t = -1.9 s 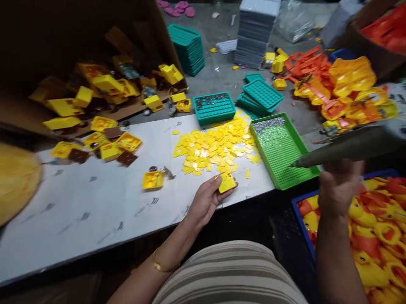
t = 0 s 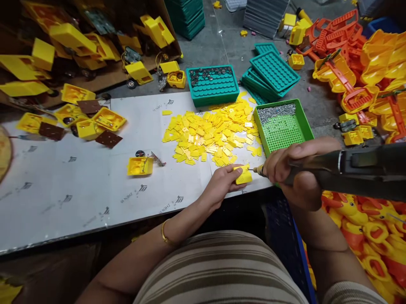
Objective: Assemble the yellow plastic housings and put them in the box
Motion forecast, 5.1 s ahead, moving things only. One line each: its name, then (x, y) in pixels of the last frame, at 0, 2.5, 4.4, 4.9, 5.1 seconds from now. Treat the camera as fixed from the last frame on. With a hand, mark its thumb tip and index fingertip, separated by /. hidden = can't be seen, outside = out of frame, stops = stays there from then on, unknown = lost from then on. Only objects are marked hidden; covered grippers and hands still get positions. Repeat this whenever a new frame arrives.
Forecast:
yellow plastic housing with cover: (243, 175) (239, 194) (237, 192) (167, 240) hidden
grey electric screwdriver: (346, 170) (323, 228) (339, 217) (304, 181) (298, 175)
left hand: (246, 169)/(248, 167) (244, 185)/(242, 191) (240, 186)/(241, 188) (171, 235)/(177, 228) (120, 251)/(116, 257)
right hand: (294, 172)/(287, 154) (253, 235)/(259, 216) (247, 225)/(248, 203) unknown

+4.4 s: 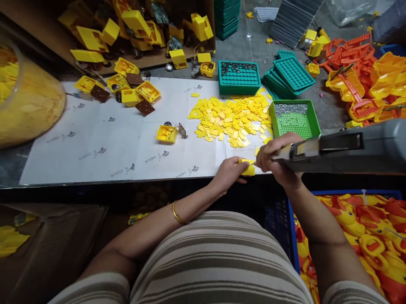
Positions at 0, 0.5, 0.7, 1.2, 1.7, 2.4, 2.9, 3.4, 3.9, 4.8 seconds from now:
yellow plastic housing with cover: (248, 168) (180, 200) hidden hidden hidden hidden hidden hidden hidden hidden
grey electric screwdriver: (339, 150) (318, 160) stops
yellow housing with wired circuit board: (167, 134) (167, 134) (167, 134) (165, 134) (164, 140) (178, 153) (186, 160) (188, 155) (192, 153) (314, 20)
left hand: (252, 162)/(251, 166) (185, 195)/(188, 194) (139, 201)/(134, 207) (173, 141)/(162, 126) (175, 149)/(166, 136) (188, 161)/(185, 150) (180, 153)/(185, 154) (181, 153)/(184, 149) (185, 149)/(188, 144) (315, 10)/(316, 18)

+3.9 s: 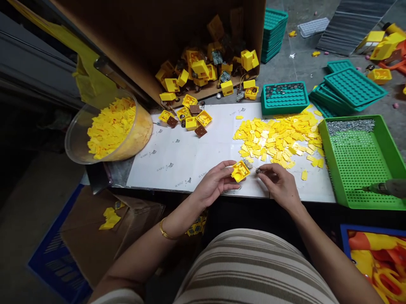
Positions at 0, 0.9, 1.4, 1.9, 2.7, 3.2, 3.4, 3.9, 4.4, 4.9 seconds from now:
yellow housing with wired circuit board: (240, 171) (390, 24) hidden hidden hidden hidden hidden hidden hidden hidden
yellow housing with wired circuit board: (204, 118) (204, 118) (204, 118) (204, 118) (229, 141) (209, 186) (204, 188) (202, 193) (218, 182) (231, 174)
yellow housing with wired circuit board: (191, 123) (191, 123) (191, 123) (191, 123) (191, 123) (200, 150) (201, 153) (206, 149) stops
left hand: (235, 169)/(236, 163) (393, 13)/(394, 19) (338, 28)/(335, 34) (178, 118)/(181, 115) (207, 155)/(219, 161) (212, 169)/(218, 168) (207, 171)/(214, 171) (205, 174)/(218, 177) (242, 178)/(250, 171) (229, 181)/(236, 165)
right hand: (259, 174)/(259, 169) (259, 170)/(255, 166) (267, 169)/(261, 169) (215, 116)/(210, 110) (227, 143)/(233, 138) (210, 151)/(199, 150) (207, 155)/(199, 158) (220, 166)/(203, 168) (265, 167)/(263, 172) (260, 167)/(257, 165)

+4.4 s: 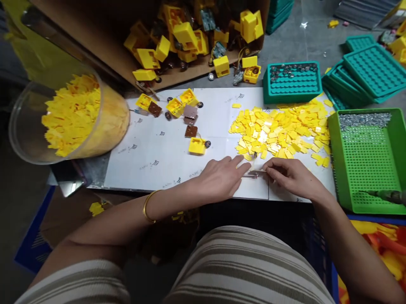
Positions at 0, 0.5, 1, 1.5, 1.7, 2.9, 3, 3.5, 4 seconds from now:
yellow housing with wired circuit board: (212, 188) (227, 176) (230, 181) (229, 178) (232, 174) (240, 171) (241, 170) (241, 170) (240, 175)
left hand: (240, 181)/(248, 173) (224, 184)/(233, 165) (240, 194)/(236, 177) (235, 193)/(240, 175) (237, 186)/(242, 169) (244, 173)/(244, 161) (244, 174)/(246, 159) (243, 179)/(246, 161) (239, 161)/(250, 175)
right hand: (267, 170)/(263, 175) (260, 168)/(256, 165) (260, 170)/(256, 163) (260, 163)/(258, 159) (253, 162)/(253, 158) (254, 179)/(247, 172) (254, 178)/(247, 171) (254, 171)/(254, 165) (250, 176)/(247, 169)

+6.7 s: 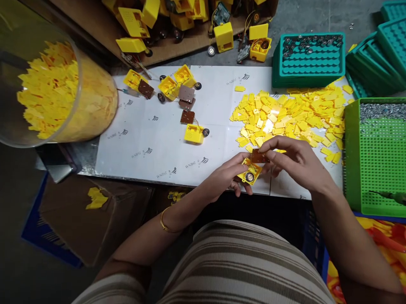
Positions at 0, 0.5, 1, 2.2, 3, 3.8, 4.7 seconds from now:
yellow housing with wired circuit board: (249, 171) (246, 165) (245, 161) (245, 166) (247, 171) stops
left hand: (251, 166)/(259, 159) (244, 162)/(250, 154) (247, 166)/(247, 154) (248, 178)/(247, 155) (251, 185)/(254, 163) (254, 179)/(257, 159) (252, 173)/(257, 158)
right hand: (262, 155)/(260, 155) (259, 167)/(258, 157) (259, 185)/(243, 178) (262, 185)/(254, 180) (258, 186)/(245, 175) (261, 175)/(254, 172) (255, 169)/(250, 169)

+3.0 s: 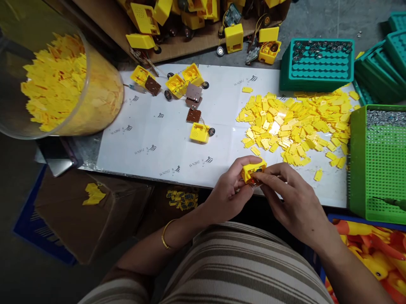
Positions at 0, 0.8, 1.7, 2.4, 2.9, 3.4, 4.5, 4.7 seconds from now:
yellow housing with wired circuit board: (254, 171) (256, 173) (255, 173) (277, 167) (320, 181) (327, 177) (329, 178) (330, 177)
left hand: (258, 186)/(262, 164) (261, 180)/(264, 161) (259, 174)/(263, 160) (280, 167)/(279, 157) (327, 181)/(319, 172) (330, 177)/(327, 174) (336, 180)/(333, 174) (341, 181)/(336, 175)
right hand: (264, 188)/(252, 176) (269, 176)/(261, 174) (262, 170)/(257, 170) unknown

